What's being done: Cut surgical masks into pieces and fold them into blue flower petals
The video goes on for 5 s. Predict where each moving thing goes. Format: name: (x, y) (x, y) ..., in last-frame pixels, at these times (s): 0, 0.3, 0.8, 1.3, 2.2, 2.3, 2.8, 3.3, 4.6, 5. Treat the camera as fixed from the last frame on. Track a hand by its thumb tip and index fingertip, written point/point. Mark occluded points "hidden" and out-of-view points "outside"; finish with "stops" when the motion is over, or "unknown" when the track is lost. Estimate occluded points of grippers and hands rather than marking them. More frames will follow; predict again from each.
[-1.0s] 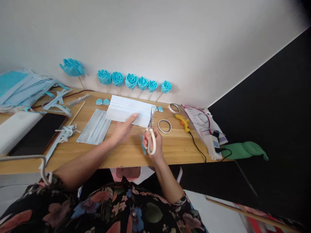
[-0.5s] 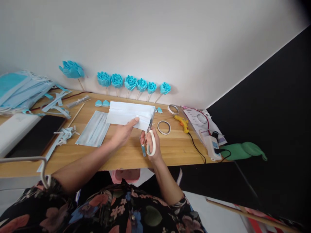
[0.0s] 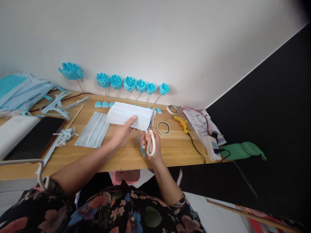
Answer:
pleated surgical mask sheet: (129, 115) (130, 116) (130, 117) (130, 117) (125, 111) (125, 110) (129, 115) (129, 116) (131, 118) (129, 114)
left hand: (136, 116)/(136, 116) (136, 117)/(136, 118) (136, 117)/(137, 119) (136, 117)/(137, 115) (133, 112)/(132, 105) (133, 113)/(131, 104) (140, 118)/(136, 111) (139, 119)/(137, 115) (140, 121)/(138, 117) (139, 118)/(138, 112)

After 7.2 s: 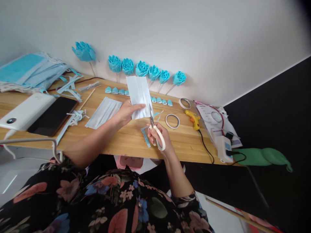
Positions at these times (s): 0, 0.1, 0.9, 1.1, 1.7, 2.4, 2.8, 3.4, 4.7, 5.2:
pleated surgical mask sheet: (139, 96) (139, 96) (141, 96) (142, 97) (144, 100) (143, 100) (142, 102) (145, 106) (144, 109) (144, 111)
left hand: (147, 105)/(146, 102) (147, 105)/(146, 102) (149, 109)/(147, 104) (149, 110)/(148, 103) (151, 114)/(150, 107) (150, 113)/(149, 108) (149, 107)/(148, 104) (150, 111)/(148, 108) (150, 109)/(148, 105) (151, 111)/(148, 108)

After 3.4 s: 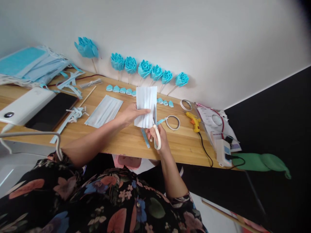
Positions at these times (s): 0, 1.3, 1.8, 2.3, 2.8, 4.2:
pleated surgical mask sheet: (146, 106) (145, 109) (145, 111) (145, 111) (144, 112) (145, 117)

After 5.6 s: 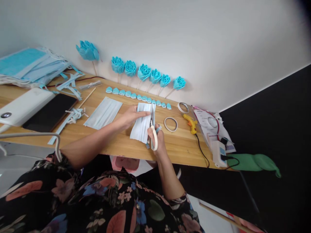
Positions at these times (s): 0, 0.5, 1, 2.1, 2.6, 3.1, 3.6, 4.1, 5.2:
pleated surgical mask sheet: (142, 122) (143, 123) (143, 123) (143, 127) (142, 128) (141, 125) (145, 139) (142, 130) (147, 115)
white-handled scissors: (152, 127) (153, 127) (153, 128) (152, 127) (152, 127) (160, 122) (176, 112) (178, 116) (167, 156)
long mask edge strip: hidden hidden hidden hidden (157, 132) (165, 126) (171, 125) (176, 123) (160, 123)
left hand: (152, 114)/(148, 112) (152, 114)/(148, 113) (153, 115)/(149, 114) (151, 113)/(145, 114) (152, 113)/(145, 114) (149, 112)/(143, 113) (154, 128)/(153, 126) (150, 116)/(145, 117) (150, 96)/(145, 101)
right hand: (146, 127)/(149, 129) (147, 127)/(149, 129) (146, 128)/(149, 128) (146, 127)/(150, 129) (144, 128)/(149, 128) (158, 120)/(152, 119) (183, 108)/(164, 109) (187, 114)/(168, 112) (174, 152)/(153, 142)

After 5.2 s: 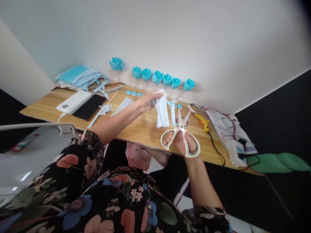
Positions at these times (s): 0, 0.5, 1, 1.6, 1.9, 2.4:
pleated surgical mask sheet: (162, 108) (87, 81) (109, 72) (157, 105) (167, 106) (168, 108)
white-handled scissors: (181, 132) (198, 129) (193, 129) stops
left hand: (165, 91)/(161, 97) (96, 65)/(91, 62) (107, 57)/(105, 57) (154, 86)/(155, 87) (109, 99)/(110, 94) (104, 83)/(96, 83)
right hand: (186, 132)/(168, 129) (195, 132)/(200, 123) (193, 134)/(197, 126) (160, 107)/(158, 107) (169, 106)/(168, 105) (171, 108)/(169, 108)

